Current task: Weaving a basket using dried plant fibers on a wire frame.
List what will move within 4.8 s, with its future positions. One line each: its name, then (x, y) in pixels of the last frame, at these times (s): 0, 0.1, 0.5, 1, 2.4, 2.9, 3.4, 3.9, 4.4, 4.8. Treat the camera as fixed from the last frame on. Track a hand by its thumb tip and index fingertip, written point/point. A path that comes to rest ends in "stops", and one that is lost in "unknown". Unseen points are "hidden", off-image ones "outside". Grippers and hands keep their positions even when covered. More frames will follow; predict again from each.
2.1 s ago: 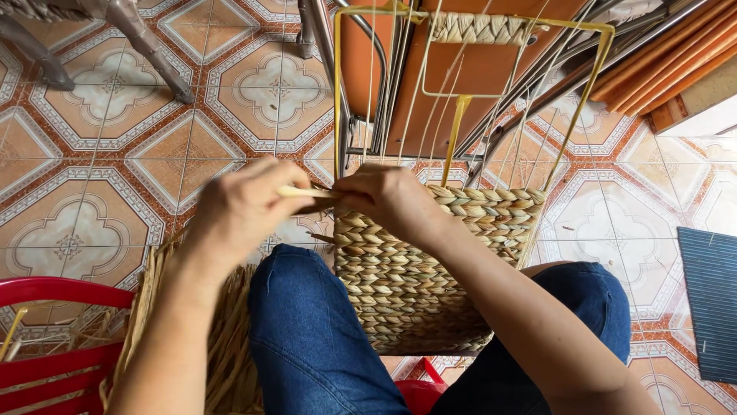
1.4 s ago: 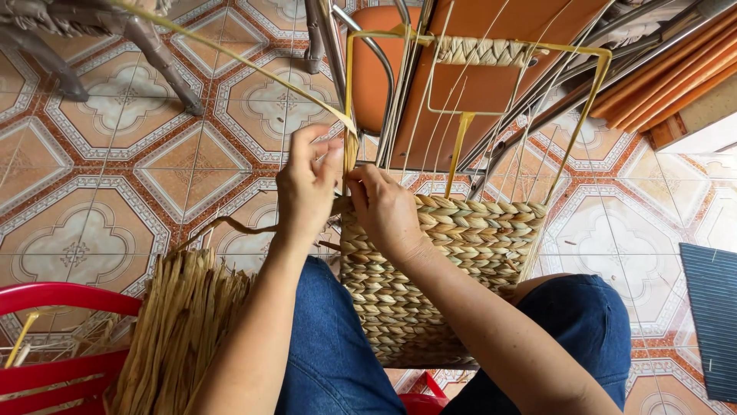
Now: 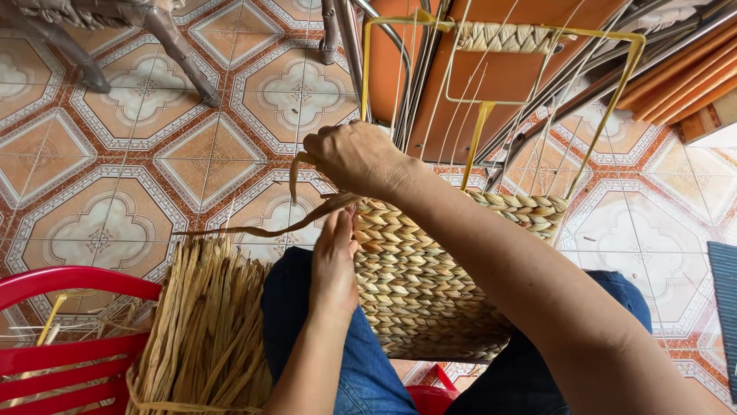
long dried fiber strand: (299, 161) (299, 157) (299, 151) (295, 150) (377, 130) (395, 144) (390, 209) (409, 220) (424, 255) (434, 245)
left hand: (347, 211)/(343, 199) (343, 204)/(347, 192) (346, 196)/(350, 192) (339, 179)/(341, 177) (355, 174)/(359, 169) (372, 180)/(377, 171) (375, 170)/(374, 166) (372, 166)/(373, 166) (371, 169)/(371, 168) (390, 163)/(392, 169)
right hand: (310, 160)/(327, 153) (306, 156)/(323, 147) (308, 153)/(325, 149) (313, 151)/(328, 151) (377, 179)/(384, 149) (388, 189)/(404, 166) (433, 258)/(430, 265) (502, 229)/(477, 253) (399, 163)/(398, 165) (425, 187)/(412, 140)

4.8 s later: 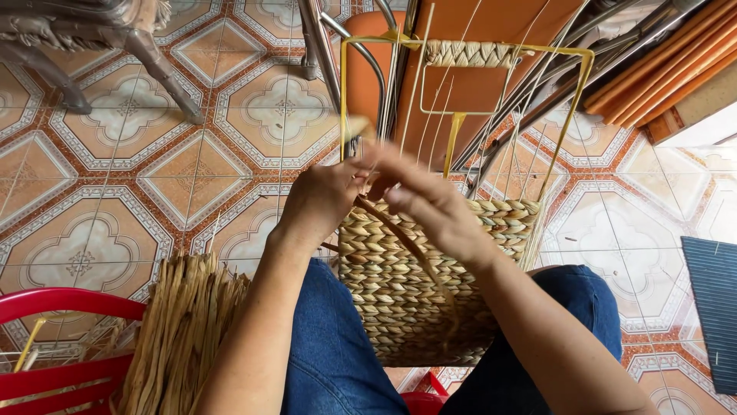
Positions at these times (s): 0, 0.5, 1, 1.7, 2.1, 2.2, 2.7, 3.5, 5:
long dried fiber strand: (412, 248) (422, 225) (400, 243) (428, 216) (429, 168) (434, 178) (422, 194) (406, 199) (410, 201)
left hand: (365, 170)/(368, 176) (364, 180)/(370, 178) (354, 173)/(358, 176) (362, 180)/(364, 177) (375, 185)/(373, 186) (375, 189)/(372, 189) (379, 170)/(384, 176) (388, 183)/(382, 181) (401, 169)/(395, 156)
right hand: (394, 192)/(379, 147) (414, 192)/(424, 184) (398, 250)/(395, 235) (385, 193)/(384, 173) (439, 181)/(448, 116) (460, 170)/(474, 118) (432, 200)/(448, 202) (423, 194)/(421, 183) (434, 226)/(447, 214)

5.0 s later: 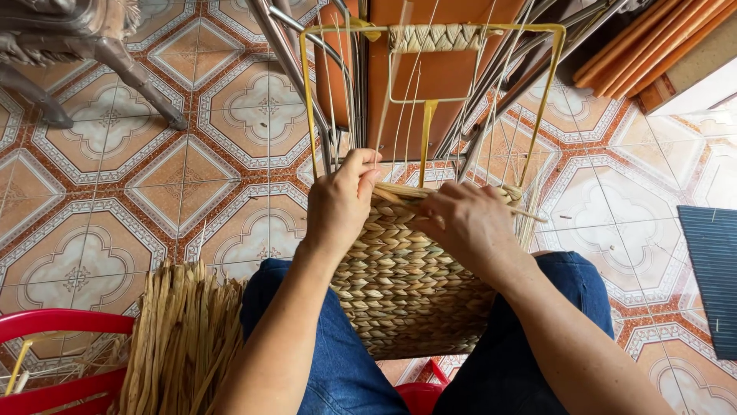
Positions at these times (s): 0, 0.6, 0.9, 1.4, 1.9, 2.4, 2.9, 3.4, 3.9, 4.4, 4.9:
long dried fiber strand: (391, 197) (463, 147) (473, 126) (435, 194) (435, 189) hidden hidden hidden hidden hidden hidden
left hand: (377, 166)/(370, 153) (382, 183)/(376, 177) (383, 177)/(388, 173) (394, 178)/(397, 176) (386, 173)/(389, 172) (395, 184)/(396, 175) (390, 181)/(385, 175) (409, 182)/(413, 178) (381, 158)/(375, 149) (425, 191)/(416, 181) (410, 181)/(400, 181)
right hand: (418, 221)/(431, 207) (407, 179)/(406, 175) (451, 163)/(438, 170) (449, 194)/(466, 194) (455, 196)/(462, 193) (442, 205)/(442, 197) (409, 165)/(409, 166) (445, 189)/(453, 179) (460, 190)/(468, 187) (472, 177)/(477, 172) (419, 168)/(416, 156)

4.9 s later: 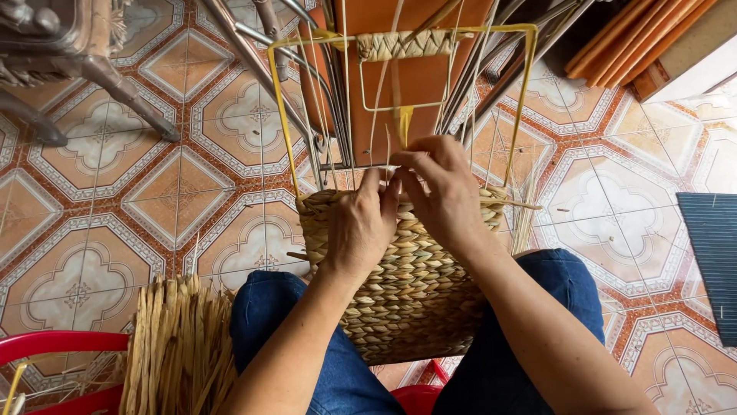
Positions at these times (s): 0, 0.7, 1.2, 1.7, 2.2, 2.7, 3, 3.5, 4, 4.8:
left hand: (395, 184)/(386, 184) (393, 180)/(400, 176) (308, 185)/(313, 169) (310, 202)/(315, 204) (355, 210)/(362, 193) (414, 186)/(414, 181) (408, 189)/(409, 186) (433, 180)/(438, 174) (190, 227)/(183, 214) (157, 354)/(135, 356)
right hand: (402, 171)/(399, 160) (430, 154)/(424, 139) (491, 170)/(476, 179) (499, 165)/(482, 176) (486, 200)/(474, 215) (514, 162)/(481, 174) (432, 178)/(422, 168) (460, 186)/(469, 171) (482, 169)/(492, 170) (456, 182)/(459, 182)

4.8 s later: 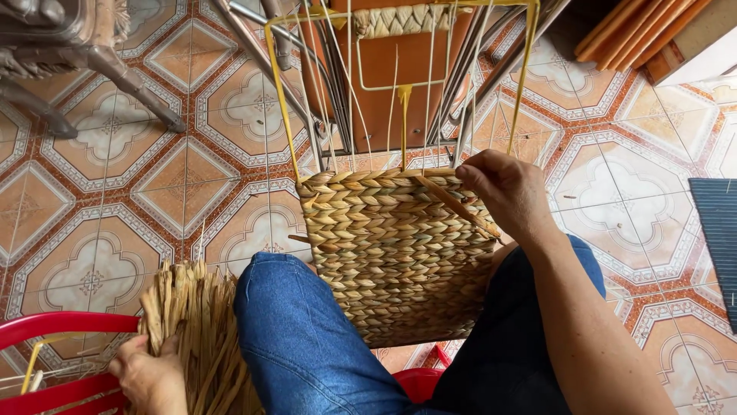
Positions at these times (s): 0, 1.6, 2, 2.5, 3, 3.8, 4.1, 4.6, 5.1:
dried fiber strand: hidden hidden (535, 198) (535, 193) (467, 170) (468, 206) (471, 207) (463, 203) (585, 167)
left hand: (169, 343)/(149, 344) (366, 215)/(370, 203) (426, 170)/(420, 168) (427, 180)/(420, 170) (445, 181)/(443, 176) (437, 168)/(435, 167) (446, 165)/(450, 163) (437, 166)/(433, 125) (449, 172)/(442, 175)
right hand: (460, 171)/(463, 171) outside (448, 184)/(449, 175) (424, 180)/(439, 170) (479, 167)/(481, 160) (475, 164)/(464, 150) (479, 171)/(492, 170) (463, 211)/(477, 200) (478, 173)/(484, 165)

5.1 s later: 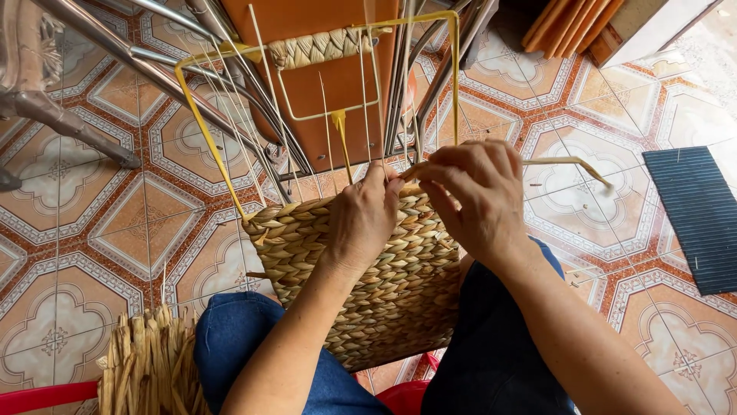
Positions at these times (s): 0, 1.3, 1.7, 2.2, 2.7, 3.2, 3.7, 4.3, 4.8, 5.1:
dried fiber strand: (524, 161) (436, 187) (433, 200) (437, 199) (441, 198) (448, 201) (453, 204) (520, 128) (569, 152) (468, 135)
left hand: (399, 180)/(393, 183) (411, 182)/(413, 180) (401, 170)/(393, 152) (426, 186)/(421, 182) (414, 182)/(412, 175) (425, 182)/(435, 170) (412, 166)/(406, 156) (437, 172)/(426, 178) (423, 162)/(420, 161) (431, 167)/(427, 168)
right hand: (419, 181)/(424, 173) (445, 187)/(449, 178) (446, 196)/(464, 188) (446, 171)/(453, 164) (438, 157)/(434, 155) (443, 189)/(460, 167) (463, 173)/(475, 172) (452, 169)/(456, 161) (478, 151)/(463, 168) (483, 162)/(468, 168)

